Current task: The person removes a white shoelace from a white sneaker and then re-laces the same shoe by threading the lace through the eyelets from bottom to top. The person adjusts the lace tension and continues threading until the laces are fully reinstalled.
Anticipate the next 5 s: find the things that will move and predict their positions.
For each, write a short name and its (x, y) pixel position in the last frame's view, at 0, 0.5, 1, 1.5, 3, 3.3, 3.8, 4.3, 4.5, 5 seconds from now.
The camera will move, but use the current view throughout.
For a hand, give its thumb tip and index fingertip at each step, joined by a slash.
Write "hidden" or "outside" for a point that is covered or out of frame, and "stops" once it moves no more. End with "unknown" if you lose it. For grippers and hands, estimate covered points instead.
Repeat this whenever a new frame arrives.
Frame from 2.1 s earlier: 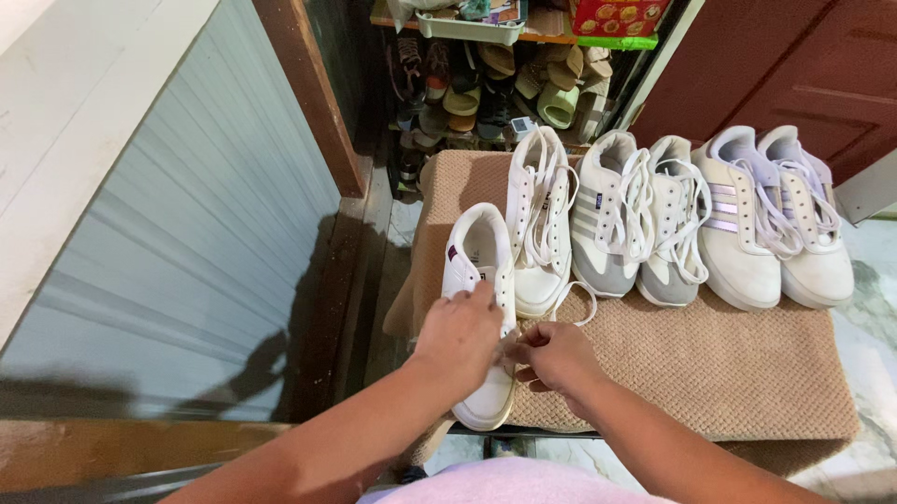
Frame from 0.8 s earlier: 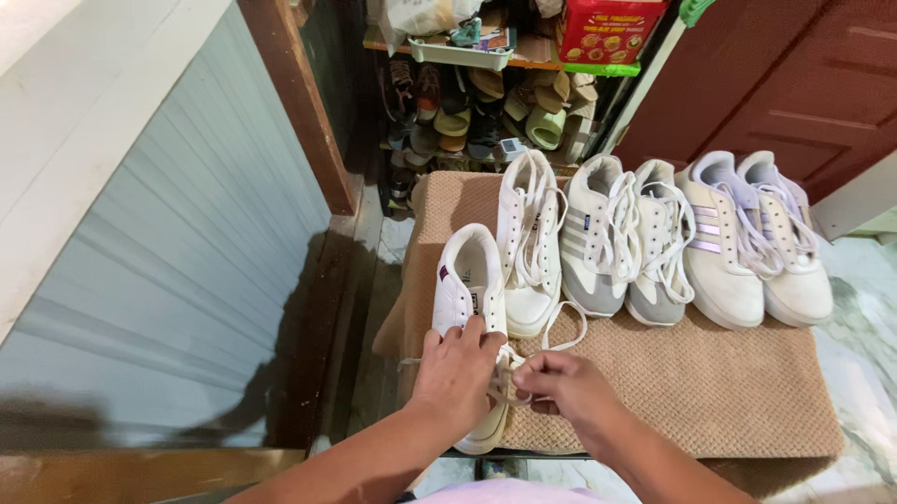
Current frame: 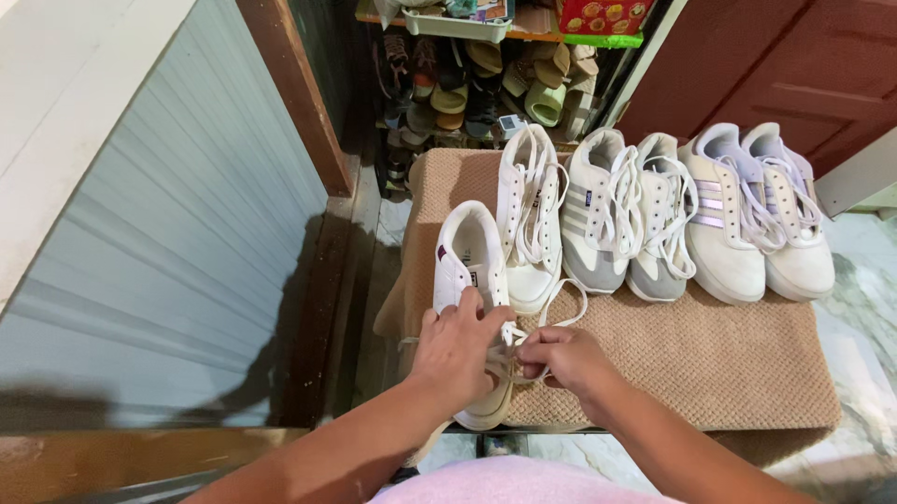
white shoelace: (540, 329) (528, 350) (518, 345) (512, 339) (532, 391) (549, 384) (547, 382) (535, 396) (537, 397) (553, 371)
left hand: (486, 382)/(509, 316) (486, 381)/(506, 304) (499, 338)/(482, 352) (513, 372)/(506, 362) (495, 364)/(503, 322) (500, 365)/(501, 318) (512, 363)/(510, 356) (509, 370)/(516, 352) (499, 361)/(505, 318) (507, 359)/(506, 315)
right hand: (522, 351)/(523, 360) (565, 383)/(564, 395) (521, 397)/(519, 400) (509, 344)/(519, 358) (508, 355)/(520, 354) (549, 369)/(557, 371) (556, 343)/(559, 367) (516, 345)/(515, 353) (520, 350)/(520, 352) (576, 369)/(582, 361)

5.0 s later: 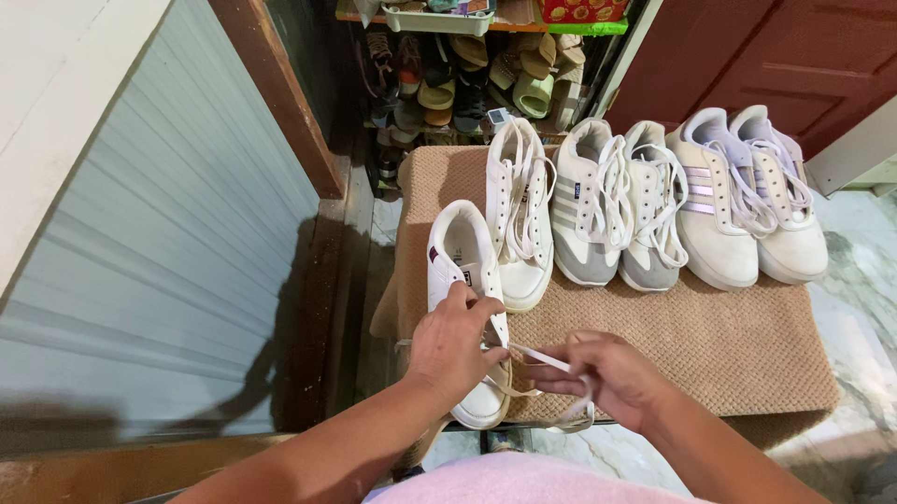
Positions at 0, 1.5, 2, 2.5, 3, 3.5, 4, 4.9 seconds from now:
white shoelace: (547, 367) (535, 385) (518, 387) (509, 384) (497, 321) (519, 367) (516, 361) (518, 376)
white sneaker with purple patch: (467, 302) (468, 314) (466, 313) (465, 313) (465, 327) (465, 327) (467, 313) (467, 310)
left hand: (500, 356)/(498, 312) (451, 321)/(451, 302) (436, 348)/(432, 330) (462, 314)/(452, 307) (433, 279)/(422, 292) (526, 290)/(524, 282) (456, 353)/(457, 321) (455, 365)/(451, 333)
right hand: (570, 363)/(575, 356) (557, 330)/(556, 337) (551, 324)/(552, 324) (474, 355)/(470, 325) (583, 217)/(580, 221) (518, 310)/(528, 281) (540, 317)/(534, 297) (484, 360)/(488, 359)

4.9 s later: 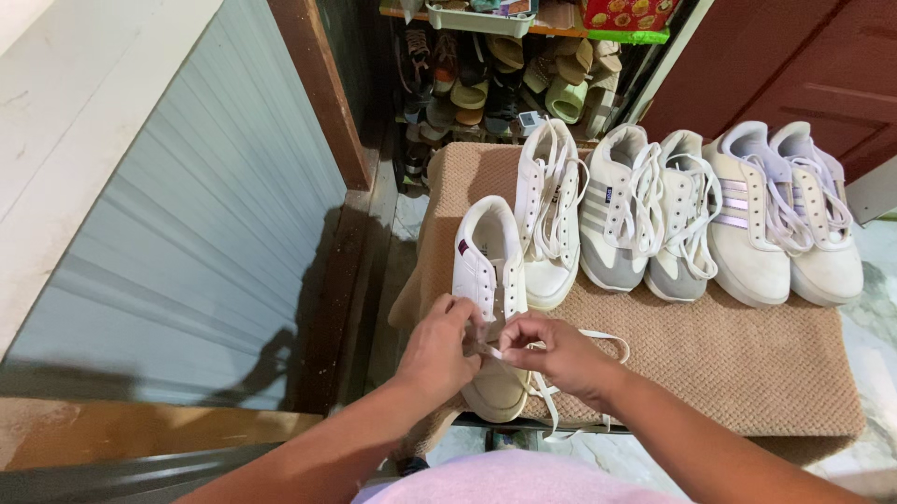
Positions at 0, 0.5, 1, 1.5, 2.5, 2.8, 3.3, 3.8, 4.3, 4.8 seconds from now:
white shoelace: (537, 378) (536, 393) (536, 382) (535, 381) (550, 336) (522, 392) (506, 387) (491, 404) (467, 404) (475, 400)
left hand: (474, 362)/(472, 331) (476, 349)/(452, 329) (481, 351)/(468, 350) (481, 356)/(470, 356) (476, 349)/(467, 356) (475, 355)/(467, 360) (468, 342)/(473, 350) (462, 349)/(464, 353) (472, 360)/(464, 363) (467, 335)/(468, 352)
right hand: (503, 360)/(507, 359) (499, 362)/(499, 356) (493, 335)/(492, 340) (485, 345)/(502, 347) (484, 372)/(490, 376) (500, 345)/(492, 359) (486, 351)/(486, 360) (461, 384)/(464, 390) (473, 341)/(485, 369) (461, 354)/(471, 363)

